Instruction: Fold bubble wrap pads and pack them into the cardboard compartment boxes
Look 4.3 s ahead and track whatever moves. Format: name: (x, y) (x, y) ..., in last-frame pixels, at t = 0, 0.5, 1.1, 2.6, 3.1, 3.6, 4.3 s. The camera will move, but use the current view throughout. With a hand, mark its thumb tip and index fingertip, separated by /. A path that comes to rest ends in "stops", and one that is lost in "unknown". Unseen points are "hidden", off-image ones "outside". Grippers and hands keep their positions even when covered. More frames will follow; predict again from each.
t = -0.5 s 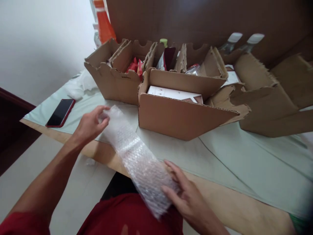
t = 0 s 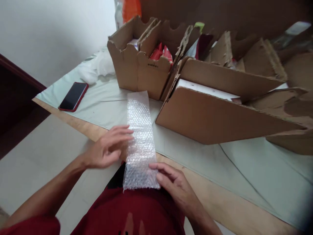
clear bubble wrap strip: (140, 138) (138, 125) (136, 127) (139, 136) (141, 129) (151, 158) (308, 106)
left hand: (120, 147)/(135, 136) (131, 141)/(132, 124) (130, 152)/(135, 144) (130, 146)/(133, 135) (124, 146)/(125, 140) (151, 162)/(152, 154) (171, 159)/(180, 158)
right hand: (155, 172)/(148, 167) (158, 156)/(156, 142) (149, 149)/(142, 146) (148, 150)/(143, 143) (150, 139)/(145, 132) (161, 168)/(162, 145) outside

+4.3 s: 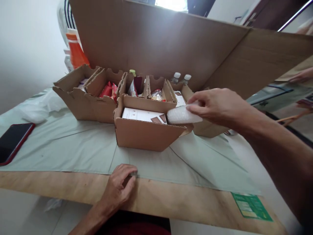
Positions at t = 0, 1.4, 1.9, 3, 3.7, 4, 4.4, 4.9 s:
clear bubble wrap strip: (183, 116) (171, 120) (174, 116) (210, 168) hidden hidden hidden hidden
cardboard compartment box with white carton: (145, 126) (146, 127) (143, 124) (178, 161) (228, 152) (221, 146) (218, 142) (213, 127)
left hand: (132, 175)/(139, 171) (129, 139)/(119, 124) (122, 159)/(110, 135) (150, 178)/(142, 156) (164, 182)/(171, 172) (165, 180)/(172, 172) (165, 180)/(172, 173) (164, 181)/(172, 175)
right hand: (186, 105)/(189, 106) (170, 146)/(172, 132) (170, 148)/(172, 134) (201, 187)/(207, 162) (214, 168)/(258, 177) (199, 164)/(244, 166) (205, 163)/(242, 161) (197, 149)/(218, 140)

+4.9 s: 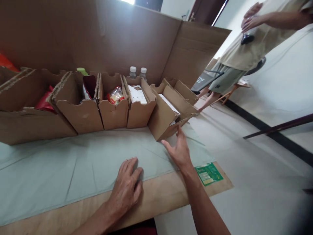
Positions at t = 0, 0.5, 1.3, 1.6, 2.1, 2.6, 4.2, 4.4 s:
cardboard compartment box with white carton: (170, 113) (163, 103) (156, 100) stops
cardboard compartment box with white carton: (139, 102) (139, 102) (141, 117) (174, 154) (142, 142) (103, 128) (96, 128) (96, 128)
left hand: (134, 179)/(142, 170) (135, 180)/(143, 171) (125, 164)/(126, 150) (125, 165)/(118, 145) (111, 167)/(99, 147) (81, 160)/(58, 145) (83, 161)/(64, 146) (84, 161)/(64, 146)
right hand: (161, 137)/(176, 124) (152, 132)/(159, 119) (156, 131)/(152, 130) (216, 184)/(223, 159) (162, 164)/(164, 155) (128, 147)/(129, 137) (148, 150)/(147, 139) (148, 171)/(145, 163)

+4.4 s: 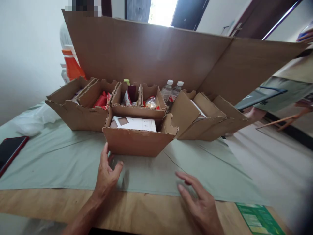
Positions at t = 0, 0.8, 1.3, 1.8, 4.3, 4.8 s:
clear bubble wrap strip: hidden hidden hidden hidden (93, 177) (109, 183)
left hand: (120, 158)/(107, 141) outside outside outside (68, 184)/(83, 171) (81, 179)/(79, 162)
right hand: (180, 188)/(176, 179) (127, 211)/(129, 202) (130, 209)/(132, 199) (128, 210)/(131, 200) (134, 204)/(132, 177) (146, 180)/(141, 185)

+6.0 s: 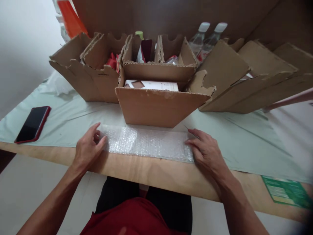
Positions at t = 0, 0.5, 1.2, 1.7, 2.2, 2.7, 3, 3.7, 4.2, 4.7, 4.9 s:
clear bubble wrap strip: (147, 142) (145, 138) (144, 141) (129, 158) (107, 153) (107, 133) (111, 130) (107, 132) (108, 139) (106, 146) (105, 142)
left hand: (104, 136)/(99, 123) (126, 153)/(130, 141) (104, 142)/(101, 133) (85, 133)/(87, 129) (87, 138)/(95, 125) (97, 144)/(96, 128) (100, 141)/(98, 125) (100, 147)/(101, 137) (98, 149)/(99, 138) (99, 152)/(99, 139) (96, 146)/(92, 135)
right hand: (196, 144)/(187, 143) (132, 152)/(128, 142) (182, 136)/(182, 131) (166, 172)/(164, 154) (114, 195)/(110, 185) (123, 156)/(123, 142) (122, 157)/(113, 149) (117, 151)/(112, 146) (115, 153)/(112, 144) (115, 153)/(112, 144) (115, 150)/(110, 143)

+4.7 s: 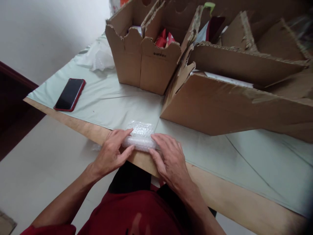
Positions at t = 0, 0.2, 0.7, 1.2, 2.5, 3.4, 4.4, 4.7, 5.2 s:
clear bubble wrap strip: (139, 138) (138, 133) (145, 154) hidden (285, 95) outside hidden hidden hidden
cardboard compartment box with white carton: (227, 96) (227, 96) (227, 96) (227, 96) (230, 101) outside (294, 103) (287, 90) outside
left hand: (132, 143)/(136, 129) (131, 135)/(129, 122) (141, 155)/(132, 129) (167, 122)/(164, 111) (190, 121)/(177, 91) (239, 137)/(236, 107) (232, 173)/(239, 140) (224, 173)/(239, 149) (230, 165)/(243, 148)
right hand: (151, 149)/(148, 138) (148, 145)/(143, 135) (158, 167)/(156, 148) unknown

